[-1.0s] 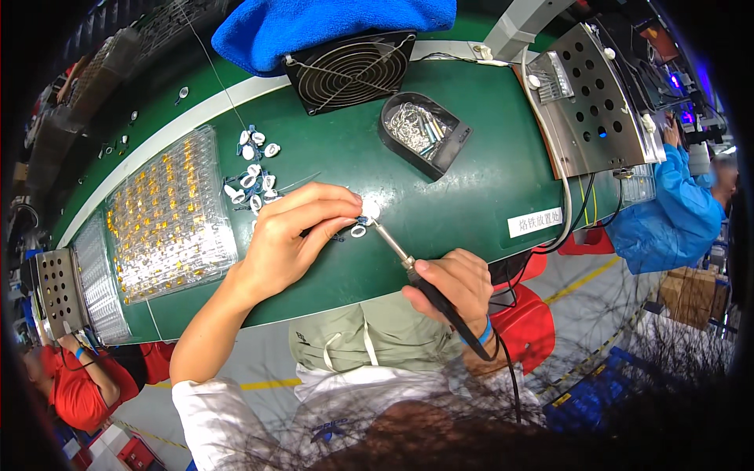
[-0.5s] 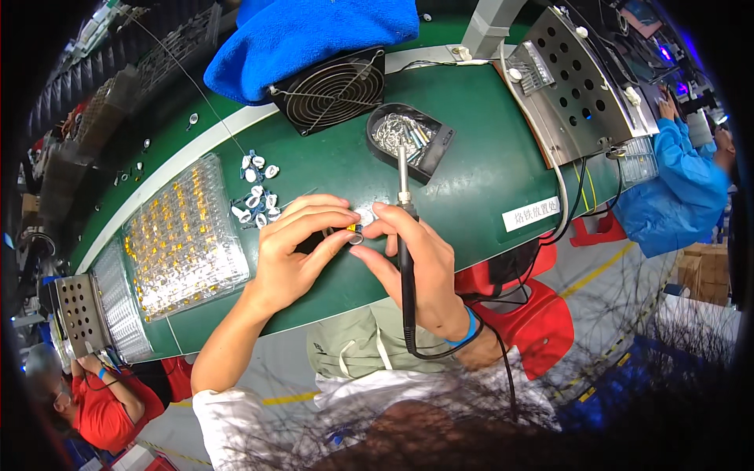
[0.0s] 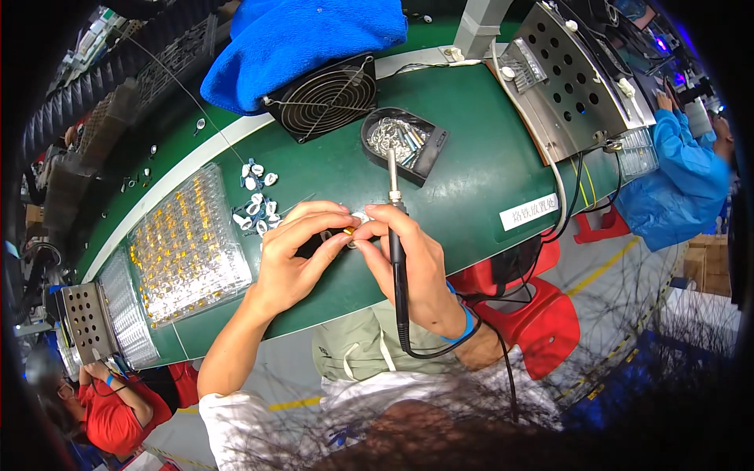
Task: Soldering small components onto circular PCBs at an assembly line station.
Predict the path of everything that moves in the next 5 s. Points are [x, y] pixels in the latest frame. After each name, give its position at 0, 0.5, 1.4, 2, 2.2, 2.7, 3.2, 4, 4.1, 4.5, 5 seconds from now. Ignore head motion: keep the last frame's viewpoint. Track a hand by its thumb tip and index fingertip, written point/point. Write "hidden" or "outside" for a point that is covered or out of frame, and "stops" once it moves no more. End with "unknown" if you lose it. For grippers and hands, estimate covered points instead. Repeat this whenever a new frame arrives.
soldering iron: [397, 250] [442, 273] [420, 284] [423, 283] [423, 275] [452, 227] [439, 230] [443, 232] [444, 230] [447, 226] [444, 236]
circular PCB with yellow component: [350, 230] [338, 226] [331, 224] [335, 220] [321, 221] [171, 185] [157, 171] [136, 149] stops
small white circular PCB: hidden hidden hidden hidden hidden [173, 125] [173, 125] [173, 125] [187, 112] [139, 125] [171, 138]
left hand: [344, 240]/[349, 222] [344, 236]/[349, 210] [343, 237]/[351, 206] [346, 238]/[357, 210] [340, 235]/[347, 210] [209, 172]/[207, 156] [251, 102]/[254, 93] [205, 121]/[197, 114] [210, 120]/[203, 111] [155, 125]/[155, 121] [176, 138]/[178, 130]
right hand: [362, 242]/[373, 204] [407, 285]/[419, 242] [403, 287]/[413, 267] [405, 289]/[418, 267] [405, 282]/[421, 255] [428, 220]/[431, 188] [422, 228]/[422, 202] [425, 237]/[430, 213] [429, 233]/[436, 207] [437, 227]/[433, 218] [429, 233]/[435, 209]

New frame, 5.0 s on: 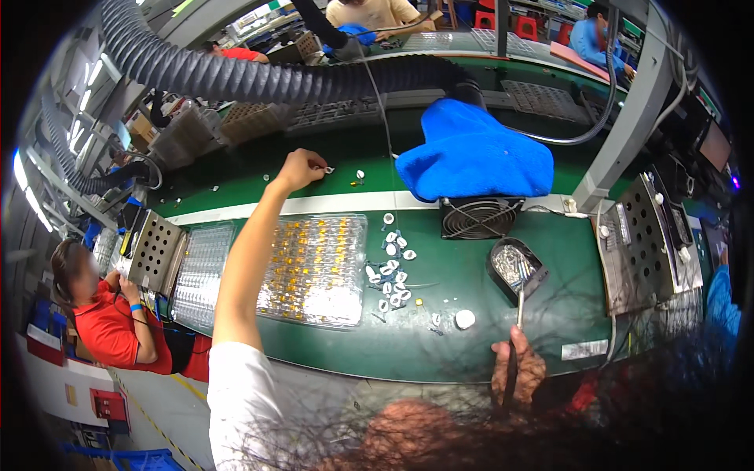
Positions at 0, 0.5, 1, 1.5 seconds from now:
small white circular PCB: [328, 170] [434, 239] stops
left hand: [323, 170]/[326, 163] [305, 164]/[311, 153] [281, 174]/[281, 170] [410, 292]/[428, 285]

